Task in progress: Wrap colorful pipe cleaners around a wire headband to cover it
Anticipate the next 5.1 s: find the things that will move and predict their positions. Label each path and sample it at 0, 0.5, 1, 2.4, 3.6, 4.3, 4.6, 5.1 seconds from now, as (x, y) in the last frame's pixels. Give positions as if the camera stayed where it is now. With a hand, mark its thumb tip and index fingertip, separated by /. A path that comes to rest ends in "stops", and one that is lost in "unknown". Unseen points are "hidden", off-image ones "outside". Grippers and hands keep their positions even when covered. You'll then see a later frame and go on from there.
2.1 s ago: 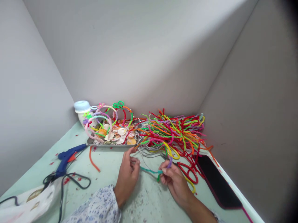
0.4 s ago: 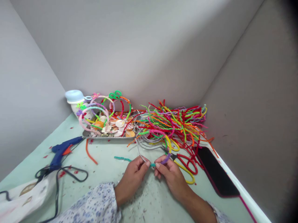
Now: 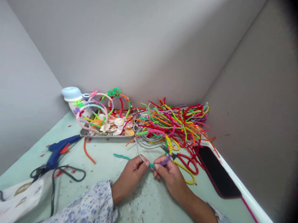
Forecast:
wire headband wrapped in colorful pipe cleaners: (169, 142) (169, 143) (169, 145) (171, 156) (170, 161) (177, 155) (178, 140) (169, 141)
teal pipe cleaner: (128, 159) (127, 158) (127, 158) (128, 158) (131, 158) (128, 159) (143, 158) (129, 164)
left hand: (150, 162)/(149, 169) (150, 162)/(148, 170) (151, 162)/(149, 169) (151, 164)/(148, 170) (151, 165)/(149, 172) (152, 165)/(152, 166) (151, 169)/(152, 172) (150, 169)/(151, 167)
right hand: (155, 163)/(156, 165) (155, 164)/(155, 166) (155, 166)/(155, 167) (156, 165)/(156, 164) (153, 169)/(149, 165) (157, 162)/(156, 163) (162, 155)/(160, 159) (158, 163)/(156, 168)

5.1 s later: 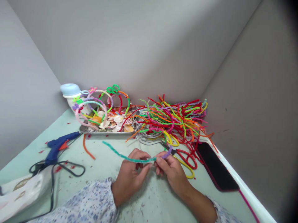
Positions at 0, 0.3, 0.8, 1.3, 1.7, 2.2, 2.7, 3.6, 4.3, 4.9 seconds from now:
wire headband wrapped in colorful pipe cleaners: (168, 136) (165, 137) (164, 139) (163, 138) (163, 137) (162, 138) (163, 137) (164, 136) stops
teal pipe cleaner: (128, 159) (124, 167) (125, 163) (129, 157) (134, 151) (134, 148) (136, 148) (137, 145) stops
left hand: (149, 163)/(150, 161) (150, 163)/(152, 162) (150, 161)/(151, 166) (152, 162)/(152, 169) (150, 160)/(149, 169) (149, 160)/(148, 168) (148, 159)/(147, 166) (150, 164)/(155, 163) stops

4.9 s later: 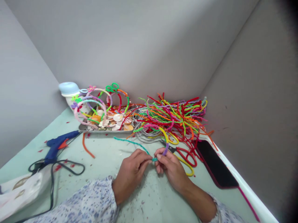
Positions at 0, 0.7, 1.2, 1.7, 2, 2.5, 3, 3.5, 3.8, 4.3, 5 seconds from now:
left hand: (150, 161)/(153, 161) (150, 160)/(151, 160) (150, 161)/(151, 164) (150, 161)/(153, 166) (150, 161)/(152, 167) (150, 161)/(153, 167) (151, 162)/(152, 168) (151, 162)/(152, 167) (149, 160)/(152, 164) (149, 160)/(152, 162) (146, 158)/(147, 144)

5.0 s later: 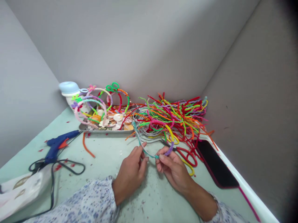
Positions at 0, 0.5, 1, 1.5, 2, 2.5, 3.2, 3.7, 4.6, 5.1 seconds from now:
wire headband wrapped in colorful pipe cleaners: (170, 132) (171, 132) (170, 132) (171, 136) (171, 140) (171, 143) (171, 145) (173, 148) (173, 156) (172, 159)
teal pipe cleaner: (141, 144) (133, 147) (128, 152) (127, 154) (127, 153) (127, 151) (128, 151) (130, 150) stops
left hand: (146, 158)/(147, 144) (150, 160)/(153, 152) (150, 158)/(151, 163) (149, 156)/(152, 163) (149, 155)/(150, 163) (149, 156)/(150, 165) (150, 157)/(149, 165) (150, 157)/(149, 165) (150, 156)/(152, 165) (148, 157)/(147, 167)
right hand: (160, 155)/(161, 155) (160, 154)/(159, 154) (156, 157)/(155, 157) (154, 157)/(154, 158) (154, 160)/(153, 159) (154, 161)/(152, 161) (154, 160)/(153, 161) (154, 160)/(153, 161) (155, 160)/(152, 161) (153, 160)/(150, 163)

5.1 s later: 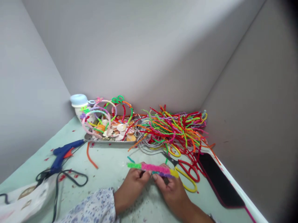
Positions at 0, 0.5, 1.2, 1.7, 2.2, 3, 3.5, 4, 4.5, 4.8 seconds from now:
wire headband wrapped in colorful pipe cleaners: (173, 173) (172, 173) (173, 174) (173, 174) (171, 174) (169, 175) (170, 170) (175, 157) (179, 144) (179, 145)
teal pipe cleaner: (132, 160) (131, 160) (132, 160) (131, 160) (131, 160) (130, 160) (137, 164) (132, 161) (142, 168) (138, 170)
left hand: (150, 170)/(149, 181) (150, 171)/(148, 181) (149, 172)/(149, 180) (151, 171)/(151, 179) (151, 172)/(151, 179) (150, 171)/(150, 179) (154, 173)/(154, 179) (154, 174)/(153, 176) (156, 186)/(160, 186) (155, 182)/(160, 183)
right hand: (155, 174)/(152, 176) (155, 175)/(152, 177) (155, 175)/(151, 174) (155, 173)/(152, 175) (156, 174)/(151, 174) (159, 174)/(155, 175) (157, 172)/(154, 175) (158, 170)/(155, 170) (160, 164)/(159, 166) (160, 165)/(159, 167)

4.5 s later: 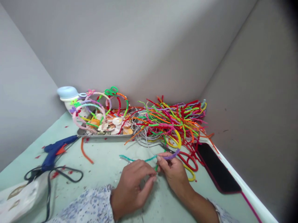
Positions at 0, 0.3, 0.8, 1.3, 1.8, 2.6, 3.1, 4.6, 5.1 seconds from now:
wire headband wrapped in colorful pipe cleaners: (178, 135) (178, 136) (167, 139) (165, 142) (165, 138) (165, 141) (164, 144) (164, 138) (166, 138)
teal pipe cleaner: (139, 161) (135, 163) (125, 174) (126, 173) (127, 168) (128, 162) (128, 161) (136, 149) (134, 151)
left hand: (154, 178)/(158, 177) (153, 174)/(158, 174) (148, 167)/(152, 166) (149, 166)/(152, 170) (149, 165)/(151, 171) (149, 165)/(151, 172) (148, 164)/(149, 173) (147, 166)/(148, 167) (149, 168)/(154, 165)
right hand: (158, 156)/(157, 157) (158, 157)/(157, 158) (155, 164)/(153, 168) (156, 160)/(155, 166) (155, 161)/(154, 166) (154, 164)/(152, 164) (154, 166)/(152, 166) (154, 160)/(154, 161) (155, 159)/(155, 160)

